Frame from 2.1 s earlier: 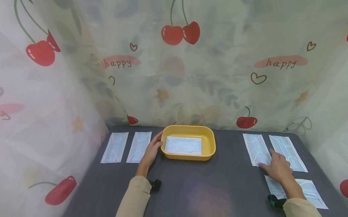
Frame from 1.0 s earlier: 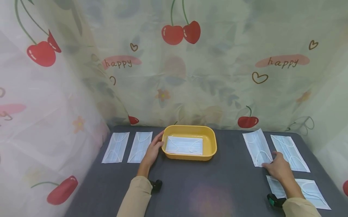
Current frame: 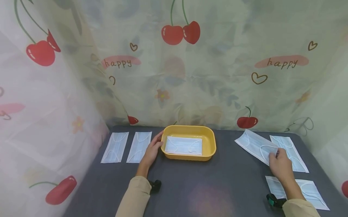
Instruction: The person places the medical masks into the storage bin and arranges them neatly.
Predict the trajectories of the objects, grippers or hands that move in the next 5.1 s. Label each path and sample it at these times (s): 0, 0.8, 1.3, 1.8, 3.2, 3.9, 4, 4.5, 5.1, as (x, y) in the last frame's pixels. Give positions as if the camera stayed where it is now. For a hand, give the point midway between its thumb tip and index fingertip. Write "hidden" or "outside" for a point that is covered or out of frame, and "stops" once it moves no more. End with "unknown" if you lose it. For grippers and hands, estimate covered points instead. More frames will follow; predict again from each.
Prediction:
light blue medical mask: (256, 146) (256, 141) (254, 139) (251, 137) (232, 132) (221, 127) (219, 127) (212, 127) (203, 127)
right hand: (271, 150) (272, 142) (272, 140) (269, 137) (250, 130) (237, 123) (235, 123) (227, 124) (217, 123)

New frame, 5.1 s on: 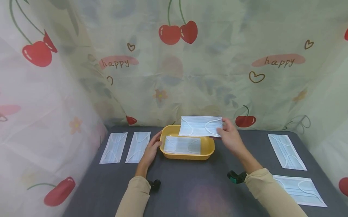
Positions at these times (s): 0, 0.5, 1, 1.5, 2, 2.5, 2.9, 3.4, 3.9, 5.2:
light blue medical mask: (201, 127) (195, 130) (189, 134) (183, 139) (182, 141) (183, 144) stops
right hand: (215, 122) (207, 127) (200, 131) (195, 135) (192, 137) (196, 135) (197, 135) (194, 133) (197, 133) (227, 134)

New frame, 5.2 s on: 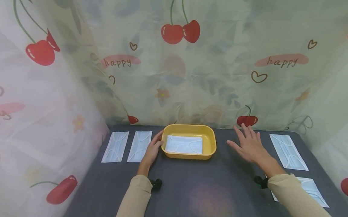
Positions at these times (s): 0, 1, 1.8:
right hand: (229, 134) (251, 143) (274, 153)

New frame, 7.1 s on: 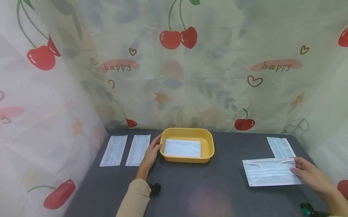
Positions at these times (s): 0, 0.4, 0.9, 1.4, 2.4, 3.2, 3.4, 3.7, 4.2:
light blue medical mask: (271, 172) (263, 167) (256, 159) (249, 154) (233, 145) (215, 141) (211, 140) (205, 138) (199, 136)
right hand: (285, 160) (278, 156) (270, 150) (265, 146) (248, 138) (231, 134) (226, 133) (221, 132) (214, 131)

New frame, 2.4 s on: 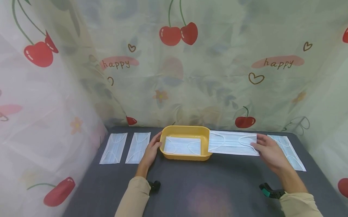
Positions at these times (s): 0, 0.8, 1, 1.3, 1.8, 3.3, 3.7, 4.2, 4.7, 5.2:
light blue medical mask: (233, 143) (215, 139) (211, 138) (206, 137) (199, 134) (183, 140) (181, 141) (181, 143) stops
right hand: (248, 137) (231, 132) (226, 131) (221, 131) (214, 129) (196, 133) (194, 135) (193, 136) (194, 136) (197, 137)

